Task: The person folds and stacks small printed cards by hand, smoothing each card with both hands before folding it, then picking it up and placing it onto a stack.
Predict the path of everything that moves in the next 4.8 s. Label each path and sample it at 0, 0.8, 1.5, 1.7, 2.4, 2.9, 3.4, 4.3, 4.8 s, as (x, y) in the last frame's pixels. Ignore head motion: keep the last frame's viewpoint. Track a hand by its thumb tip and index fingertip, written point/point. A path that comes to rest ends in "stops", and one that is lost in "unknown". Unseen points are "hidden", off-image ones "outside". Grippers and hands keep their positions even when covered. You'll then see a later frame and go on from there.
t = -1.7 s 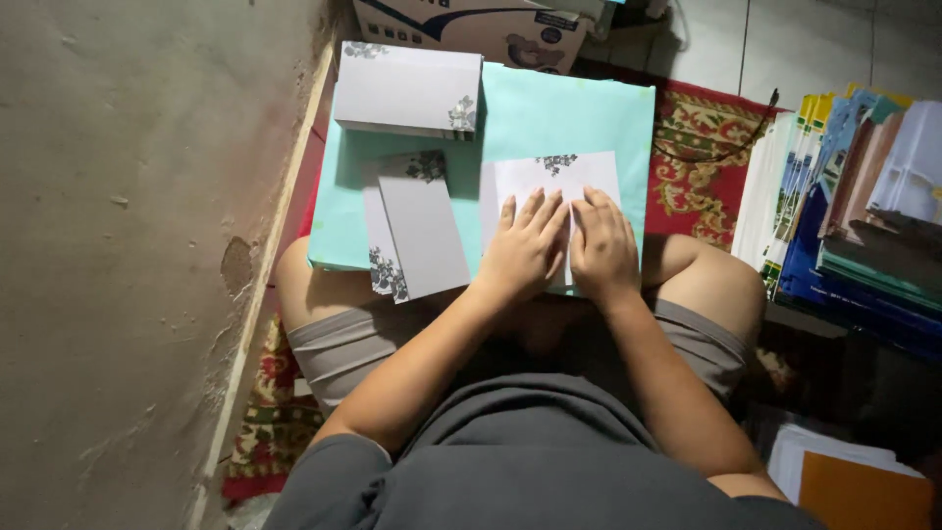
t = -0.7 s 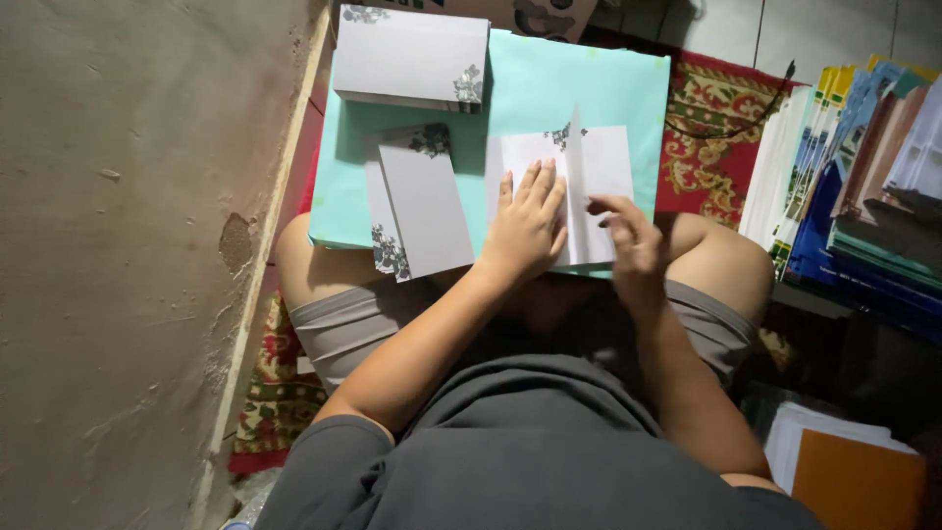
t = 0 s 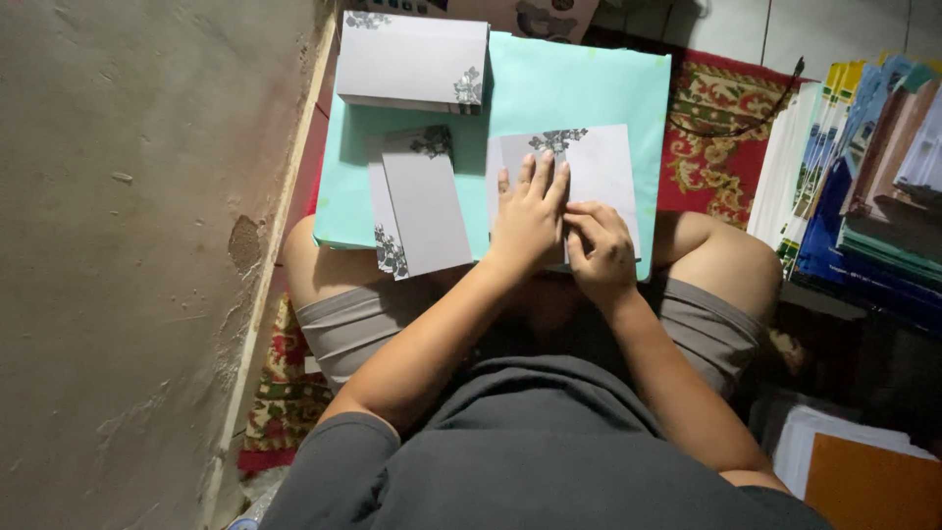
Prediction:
left hand: (559, 212)/(568, 167) (553, 171)/(554, 137) (563, 179)/(554, 139) (562, 174)/(553, 137) (551, 180)/(551, 133) (567, 195)/(567, 156) (568, 184)/(570, 145) (557, 209)/(554, 166) (553, 209)/(552, 166)
right hand: (572, 229)/(562, 218) (569, 211)/(563, 162) (572, 240)/(565, 191) (572, 218)/(564, 170) (565, 191)/(554, 145) (569, 236)/(566, 190) (572, 238)/(570, 192) (565, 217)/(563, 176) (572, 245)/(558, 198)

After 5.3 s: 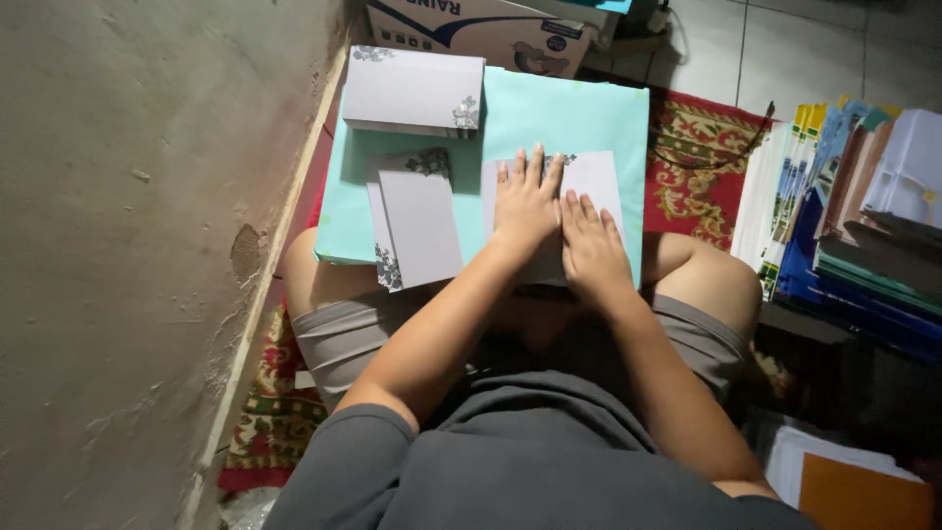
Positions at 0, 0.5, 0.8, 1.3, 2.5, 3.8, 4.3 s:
left hand: (560, 198)/(559, 157) (547, 211)/(548, 169) (542, 211)/(534, 165) (550, 210)/(544, 164) (548, 196)/(540, 155) (546, 191)/(537, 154) (569, 265)/(570, 221)
right hand: (567, 247)/(562, 202) (561, 209)/(553, 165) (563, 230)/(555, 184) (556, 210)/(549, 162) (569, 253)/(554, 208) (564, 228)/(558, 182) (587, 235)/(574, 213)

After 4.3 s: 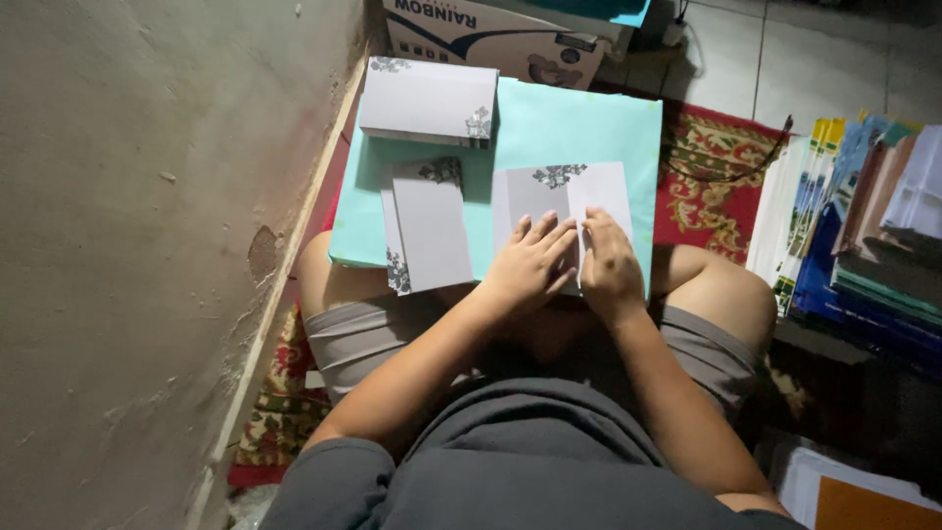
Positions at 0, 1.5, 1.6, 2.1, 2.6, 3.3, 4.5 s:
white floral printed card: (539, 225) (439, 234) stops
white floral printed card: hidden (569, 225) (568, 226) (569, 225) (564, 223) (551, 219) (536, 225)
left hand: (576, 275)/(577, 232) (580, 242)/(581, 203) (576, 241)/(574, 201) (574, 245)/(572, 201) (590, 217)/(568, 210) (554, 232)/(554, 222) (470, 318)/(464, 315)
right hand: (594, 247)/(581, 224) (584, 246)/(581, 224) (586, 245)/(587, 224) (616, 239)/(645, 208) (601, 244)/(598, 218) (563, 256)/(561, 218) (563, 255)/(559, 216)

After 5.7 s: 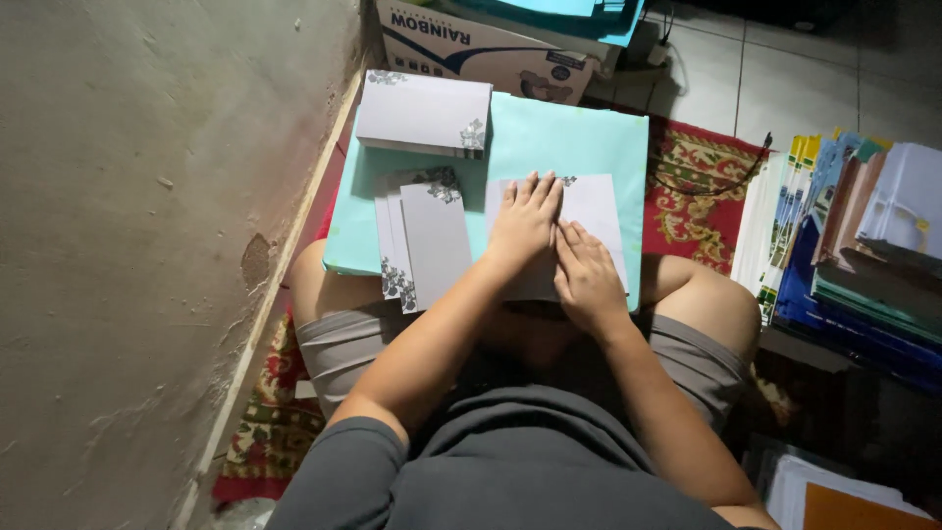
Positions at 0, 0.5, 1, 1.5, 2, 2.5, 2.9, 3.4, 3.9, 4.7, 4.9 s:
left hand: (551, 223)/(561, 183) (546, 216)/(542, 176) (549, 210)/(542, 175) (550, 219)/(553, 175) (555, 209)/(554, 177) (551, 221)/(548, 184) (549, 219)/(544, 179) (549, 212)/(554, 177) (550, 246)/(543, 205) (549, 279)/(563, 242) (540, 305)/(570, 258)
right hand: (557, 266)/(555, 231) (563, 236)/(553, 193) (560, 239)/(553, 198) (563, 268)/(558, 224) (561, 246)/(555, 204) (565, 262)/(557, 219) (570, 288)/(555, 239) (563, 254)/(555, 207) (561, 236)/(549, 191) (589, 267)/(571, 237) (593, 263)/(574, 238)

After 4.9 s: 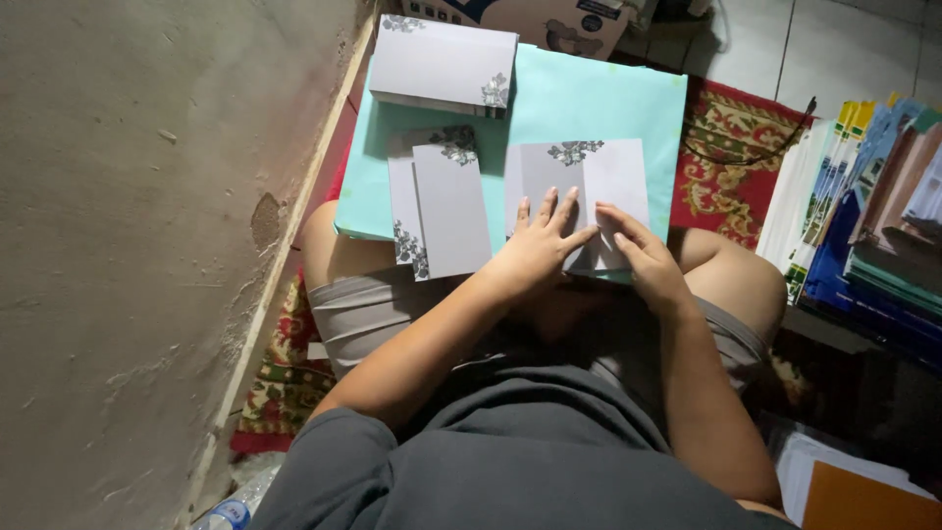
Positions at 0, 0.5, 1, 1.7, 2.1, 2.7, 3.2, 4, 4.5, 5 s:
white floral printed card: (555, 205) (549, 208) (444, 215) (436, 197) stops
white floral printed card: hidden hidden (584, 206) (584, 206) (584, 206) (584, 205) (583, 205) (583, 205) (589, 206) (559, 206)
left hand: (557, 278)/(592, 231) (548, 263)/(594, 223) (494, 275)/(495, 250) (584, 235)/(591, 207) (587, 233)/(589, 190) (587, 234)/(589, 189) (586, 236)/(588, 191) (601, 214)/(584, 195) (595, 210)/(586, 195) (561, 210)/(538, 145)
right hand: (617, 238)/(598, 210) (607, 246)/(593, 215) (602, 251)/(590, 220) (600, 248)/(590, 218) (593, 249)/(585, 218) (593, 252)/(584, 220) (631, 238)/(645, 206) (618, 237)/(616, 209) (656, 223)/(643, 203) (587, 250)/(578, 205)

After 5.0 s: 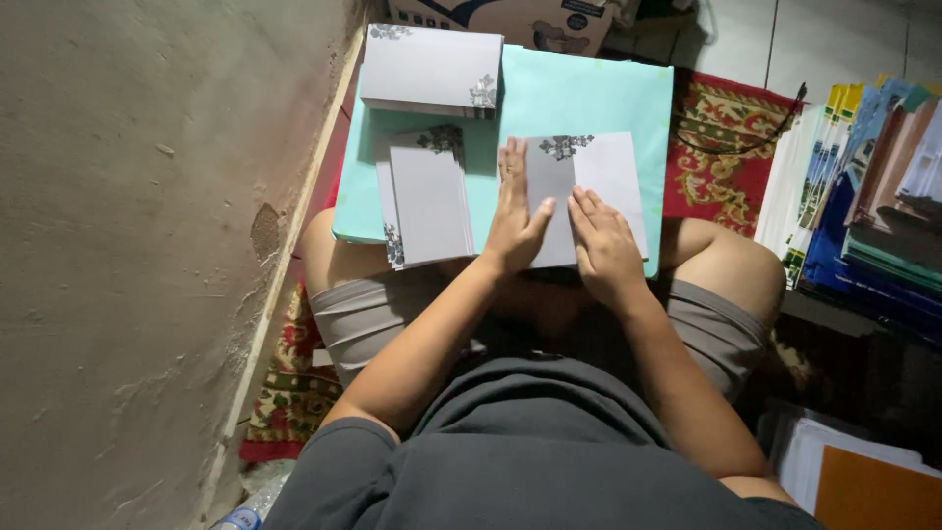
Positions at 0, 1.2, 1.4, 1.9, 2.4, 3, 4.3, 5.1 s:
left hand: (552, 204)/(526, 141) (565, 195)/(565, 149) (566, 195)/(568, 150) (565, 197)/(571, 152) (565, 197)/(572, 152) (565, 194)/(565, 150) (561, 193)/(560, 149) (563, 181)/(560, 140)
right hand: (581, 243)/(569, 199) (585, 248)/(577, 199) (585, 247)/(577, 200) (584, 248)/(576, 200) (584, 247)/(577, 200) (577, 243)/(576, 200) (576, 215)/(570, 166) (579, 228)/(572, 176)

